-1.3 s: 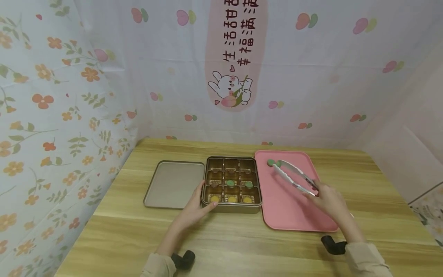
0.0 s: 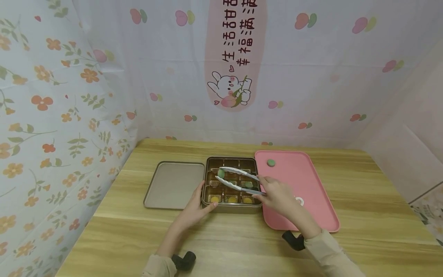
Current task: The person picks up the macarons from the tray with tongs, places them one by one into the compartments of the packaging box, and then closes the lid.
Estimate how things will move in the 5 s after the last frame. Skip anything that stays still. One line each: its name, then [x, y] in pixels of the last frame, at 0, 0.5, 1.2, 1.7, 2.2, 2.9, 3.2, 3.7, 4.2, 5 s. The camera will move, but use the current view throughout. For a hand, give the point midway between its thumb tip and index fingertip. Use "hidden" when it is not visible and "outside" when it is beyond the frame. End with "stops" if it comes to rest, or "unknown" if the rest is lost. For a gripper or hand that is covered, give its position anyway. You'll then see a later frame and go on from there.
white-tipped metal tongs: [248, 183] [249, 181] [293, 176] [292, 178] [291, 178] [292, 178] [291, 176] [277, 175] [275, 177] [333, 184]
green macaron: [221, 174] [212, 181] stops
green macaron: [271, 163] [271, 163] [271, 163] [271, 163] [272, 163] [271, 161] [268, 158] [251, 159] [246, 170] [246, 170]
right hand: [257, 186] [258, 185] [297, 184] [300, 186] [298, 187] [299, 186] [296, 183] [284, 183] [282, 184] [333, 191]

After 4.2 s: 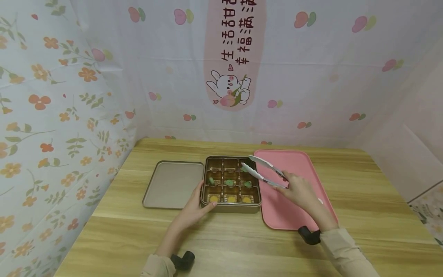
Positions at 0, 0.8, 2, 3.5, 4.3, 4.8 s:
white-tipped metal tongs: [274, 177] [332, 184] [347, 190] [347, 196] stops
right hand: [282, 183] [332, 190] [350, 196] [189, 196] [191, 192] [190, 192]

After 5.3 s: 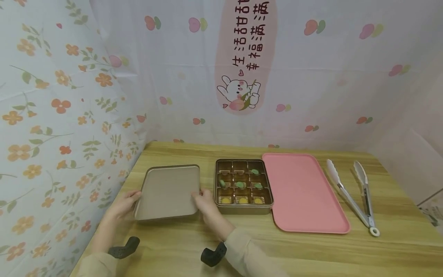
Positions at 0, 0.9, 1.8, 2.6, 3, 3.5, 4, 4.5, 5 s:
square metal box lid: [170, 192] [219, 179] [243, 175] [244, 161] [249, 159] [240, 189] [236, 191] [239, 190] [242, 180]
left hand: [142, 193] [192, 177] [216, 173] [218, 166] [217, 165] [229, 172] [216, 173] [210, 179] [217, 174]
right hand: [197, 190] [251, 176] [272, 173] [278, 160] [277, 157] [273, 160] [272, 199] [269, 194] [270, 180]

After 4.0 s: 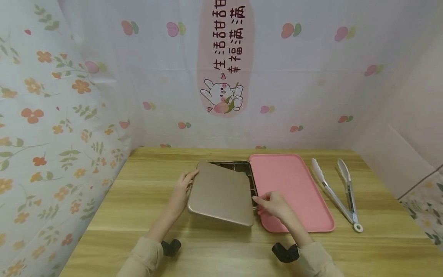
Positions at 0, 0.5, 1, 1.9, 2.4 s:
square metal box lid: [221, 194] [224, 193] [227, 182] stops
right hand: [258, 200] [254, 195] [255, 182] stops

